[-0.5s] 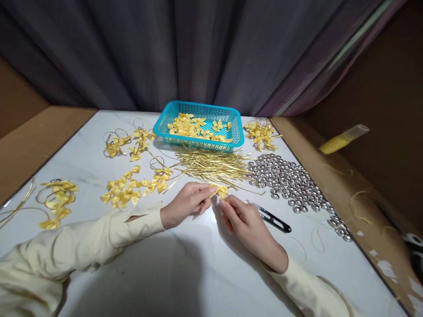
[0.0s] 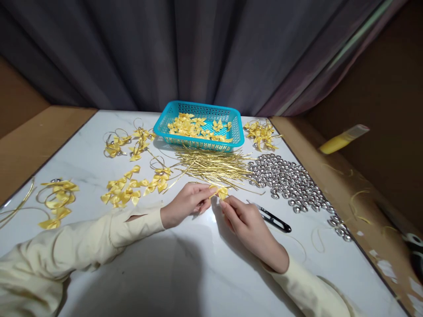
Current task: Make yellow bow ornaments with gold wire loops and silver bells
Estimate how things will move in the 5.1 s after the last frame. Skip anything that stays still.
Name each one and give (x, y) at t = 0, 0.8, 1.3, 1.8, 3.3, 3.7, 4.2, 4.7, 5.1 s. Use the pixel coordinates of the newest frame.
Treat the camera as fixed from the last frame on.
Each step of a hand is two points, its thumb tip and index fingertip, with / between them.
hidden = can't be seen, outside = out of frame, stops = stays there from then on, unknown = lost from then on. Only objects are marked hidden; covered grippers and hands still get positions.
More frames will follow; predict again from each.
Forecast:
left hand: (218, 189)/(210, 203) (219, 197)/(203, 211) (220, 196)/(205, 212) (221, 192)/(206, 205) (219, 193)/(217, 205) (219, 194)/(205, 206) (220, 196)/(206, 208) (220, 197)/(207, 212) (219, 200)/(208, 214)
right hand: (223, 203)/(230, 221) (223, 207)/(229, 225) (224, 205)/(232, 221) (225, 203)/(232, 217) (231, 203)/(233, 218) (231, 205)/(234, 222) (226, 208)/(233, 227) stops

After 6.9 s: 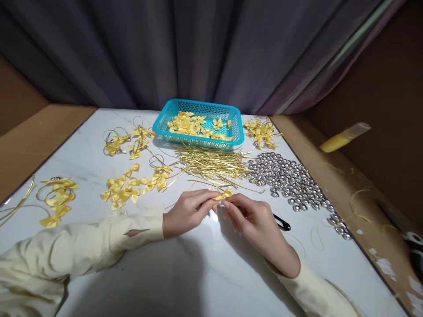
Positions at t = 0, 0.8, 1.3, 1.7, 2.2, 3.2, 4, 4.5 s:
yellow ribbon bow: (223, 195) (225, 187) (225, 191) (223, 204) (223, 208) stops
left hand: (216, 200)/(225, 199) (221, 200)/(224, 191) (219, 199)/(223, 201) (218, 200)/(215, 215) (223, 204)/(219, 218) (222, 201)/(217, 215) (224, 203)/(223, 207) (225, 200)/(221, 211)
right hand: (227, 202)/(225, 215) (233, 199)/(230, 205) (215, 210)/(216, 215) (238, 188)/(240, 203) (220, 196)/(227, 213) (226, 190)/(227, 206) (224, 189)/(230, 211) (227, 187)/(234, 209)

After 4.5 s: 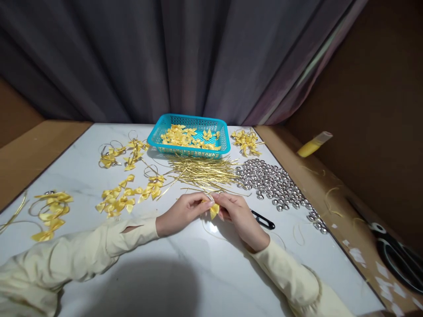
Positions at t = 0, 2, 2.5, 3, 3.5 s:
yellow ribbon bow: (213, 210) (208, 224) (210, 226) stops
needle with yellow thread: hidden (336, 172) (341, 189) (286, 191) (271, 193)
left hand: (213, 203)/(211, 214) (215, 214)/(202, 225) (217, 220)/(207, 229) (218, 222)/(209, 228) (218, 223)/(209, 230)
right hand: (215, 191)/(221, 211) (360, 175)/(351, 177) (371, 159)/(355, 182) (286, 196)/(286, 196) (276, 197)/(275, 201)

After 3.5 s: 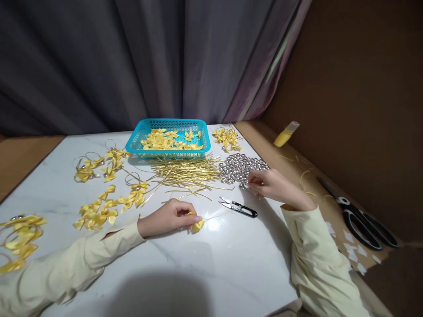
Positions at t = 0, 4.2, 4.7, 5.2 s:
yellow ribbon bow: (196, 225) (193, 212) (190, 212) (188, 213)
needle with yellow thread: (249, 183) hidden hidden outside
small silver bell: hidden (193, 216) (189, 217) (182, 221)
left hand: (201, 219)/(194, 227) (188, 211)/(202, 213) (186, 211)/(199, 214) (189, 211)/(195, 216)

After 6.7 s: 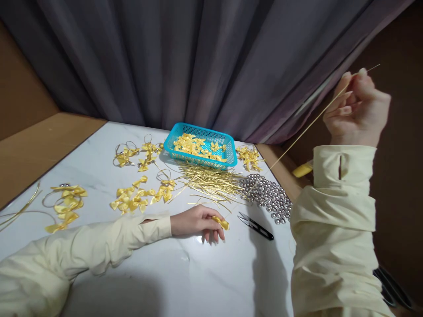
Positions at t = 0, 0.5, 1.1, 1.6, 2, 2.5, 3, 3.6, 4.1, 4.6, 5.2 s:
yellow ribbon bow: (221, 223) (221, 219) (222, 214) (223, 212) (222, 211) (221, 210) (223, 215) (222, 215) (225, 218) stops
needle with yellow thread: (370, 69) (343, 104) (228, 211) (229, 209) (227, 209) (224, 211) stops
left hand: (226, 226)/(225, 231) (226, 223)/(226, 229) (225, 218)/(228, 225) (227, 216)/(228, 214) (228, 211)/(221, 215) (227, 212)/(221, 216) (226, 211)/(222, 219) (225, 210)/(221, 219) (228, 214)/(223, 223) stops
right hand: (355, 79)/(369, 76) (339, 114)/(339, 120) (229, 215)/(228, 217) (231, 210)/(232, 217) (229, 209)/(229, 213) (226, 214)/(227, 215) (227, 211)/(227, 216) (230, 213)/(225, 215) (230, 211)/(224, 213) stops

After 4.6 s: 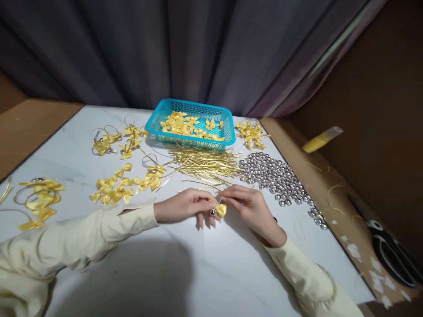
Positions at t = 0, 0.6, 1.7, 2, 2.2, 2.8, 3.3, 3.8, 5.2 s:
yellow ribbon bow: (218, 208) (218, 208) (217, 202) (216, 202) (217, 202) (216, 207) (213, 214) (215, 214) (213, 202)
needle with yellow thread: (219, 200) (219, 200) (225, 197) (223, 197) (224, 194) (231, 193) (229, 192) (229, 193) (230, 197)
left hand: (221, 204)/(219, 215) (220, 203)/(218, 214) (221, 203)/(217, 211) (221, 201)/(219, 210) (219, 203)/(219, 210) (220, 202)/(217, 213) (221, 211)/(222, 215) (219, 220)/(215, 222) (220, 213)/(216, 206)
right hand: (223, 197)/(216, 198) (223, 197)/(216, 198) (223, 208)/(224, 192) (224, 202)/(222, 201) (230, 196)/(226, 200) (232, 189)/(225, 203) (229, 189)/(222, 203) (229, 190)/(221, 204) (231, 194)/(224, 208)

